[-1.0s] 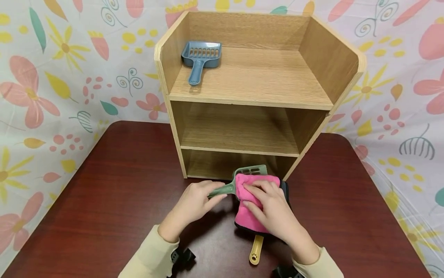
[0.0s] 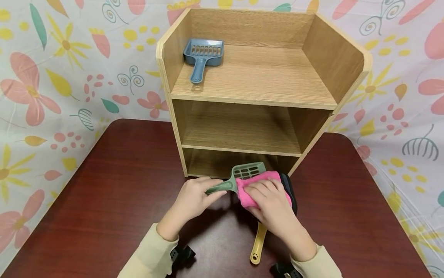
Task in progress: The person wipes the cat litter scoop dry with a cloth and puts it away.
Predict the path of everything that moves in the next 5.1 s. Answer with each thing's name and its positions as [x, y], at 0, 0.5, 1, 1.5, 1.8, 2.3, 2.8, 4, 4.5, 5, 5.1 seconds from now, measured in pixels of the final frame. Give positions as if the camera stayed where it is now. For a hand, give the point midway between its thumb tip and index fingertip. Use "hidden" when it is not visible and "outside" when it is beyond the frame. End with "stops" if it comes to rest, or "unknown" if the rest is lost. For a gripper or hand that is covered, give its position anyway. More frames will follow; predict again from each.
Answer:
pink cloth with black edging: [266, 193] [267, 191] [262, 203] [263, 200] [266, 198] [275, 198] [263, 197] [270, 191] [277, 186] [299, 179] [302, 180]
left hand: [232, 188] [227, 187] [231, 190] [233, 191] [232, 191] [229, 189] [235, 190] [231, 187] [235, 190] [222, 187] [218, 184]
right hand: [251, 198] [259, 196] [255, 195] [253, 196] [261, 192] [278, 182] [256, 191] [269, 183] [277, 179] [303, 176] [308, 178]

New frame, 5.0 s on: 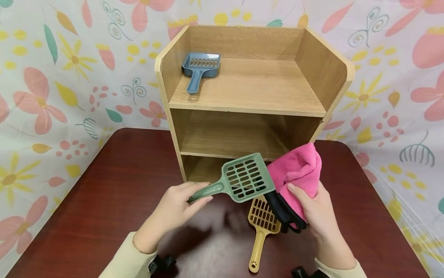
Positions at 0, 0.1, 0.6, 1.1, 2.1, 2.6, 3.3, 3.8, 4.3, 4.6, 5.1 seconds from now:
green litter scoop: [237, 181] [234, 178] [238, 161] [244, 126] [234, 86] [235, 88] [237, 75] [237, 71] stops
pink cloth with black edging: [294, 184] [297, 186] [316, 190] [329, 187] [328, 183] stops
left hand: [218, 192] [214, 189] [211, 170] [214, 138] [225, 99] [236, 117] [250, 102] [251, 94] [253, 94] [249, 104] [238, 128]
right hand: [298, 181] [302, 183] [323, 190] [337, 189] [335, 183] stops

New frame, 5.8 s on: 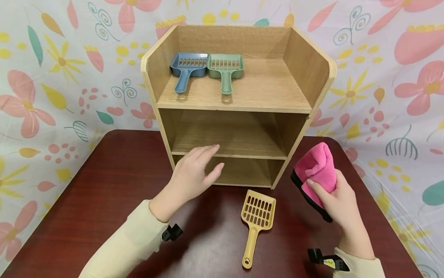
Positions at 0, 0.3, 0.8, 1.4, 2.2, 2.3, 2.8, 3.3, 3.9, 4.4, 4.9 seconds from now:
pink cloth with black edging: [315, 177] [314, 176] [314, 176] [313, 177] [313, 176] [313, 176] [313, 177] [310, 177] [299, 193] [287, 201] [275, 209]
yellow litter scoop: [256, 221] [256, 221] [256, 221] [256, 221] [256, 221] [257, 221] [255, 219] [247, 217] [241, 209] [239, 191] [246, 198]
left hand: [227, 156] [230, 166] [235, 181] [242, 201] [258, 229] [259, 229] [257, 227] [244, 229] [234, 214] [229, 197] [238, 202]
right hand: [323, 178] [323, 178] [322, 179] [321, 179] [321, 179] [321, 179] [322, 178] [319, 177] [312, 188] unknown

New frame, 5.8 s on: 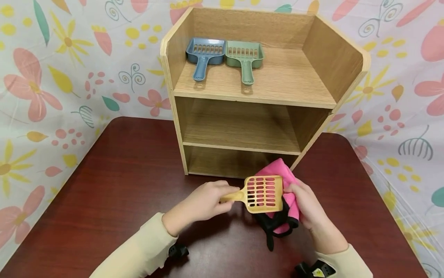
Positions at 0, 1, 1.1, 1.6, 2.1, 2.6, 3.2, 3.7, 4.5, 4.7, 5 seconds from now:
pink cloth with black edging: [281, 198] [279, 192] [279, 193] [276, 195] [278, 190] [270, 204] [274, 214] [283, 210] [271, 214] [271, 212] [273, 206]
yellow litter scoop: [255, 195] [249, 191] [250, 191] [255, 189] [250, 191] [253, 210] [256, 219] [254, 209] [255, 218] [253, 216] [252, 211]
left hand: [243, 196] [239, 195] [241, 195] [243, 190] [239, 193] [241, 202] [244, 210] [241, 205] [243, 208] [242, 206] [241, 202]
right hand: [289, 184] [289, 173] [284, 177] [281, 180] [283, 179] [261, 192] [257, 206] [268, 197] [254, 202] [256, 199] [261, 194]

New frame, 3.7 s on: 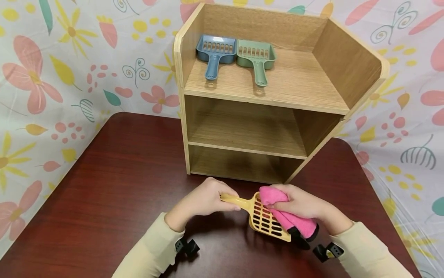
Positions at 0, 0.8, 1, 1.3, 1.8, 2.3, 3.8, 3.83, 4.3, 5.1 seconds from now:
pink cloth with black edging: [288, 214] [276, 217] [276, 215] [278, 209] [290, 210] [277, 214] [279, 198] [279, 198] [272, 197] [272, 193]
yellow litter scoop: [259, 212] [260, 221] [258, 219] [258, 214] [255, 207] [256, 216] [255, 190] [255, 190] [258, 181] [261, 180]
left hand: [246, 207] [248, 210] [248, 209] [246, 204] [242, 201] [245, 206] [244, 190] [244, 190] [247, 187] [249, 191]
right hand: [273, 200] [260, 205] [261, 202] [266, 196] [276, 196] [262, 199] [286, 181] [286, 181] [288, 176] [285, 176]

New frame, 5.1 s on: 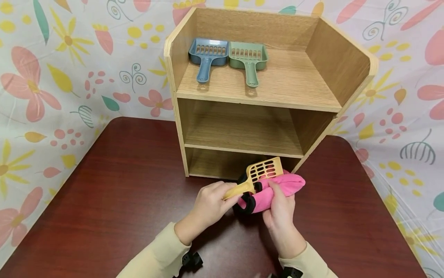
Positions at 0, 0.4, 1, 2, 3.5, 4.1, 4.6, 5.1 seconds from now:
pink cloth with black edging: [269, 193] [273, 192] [271, 195] [269, 197] hidden hidden [301, 190] [266, 195]
yellow litter scoop: [257, 180] [259, 179] [261, 180] [260, 180] [253, 187] [255, 187] [250, 187] [250, 188]
left hand: [246, 191] [247, 190] [248, 192] [248, 192] [237, 191] [238, 191] [235, 190] [238, 191]

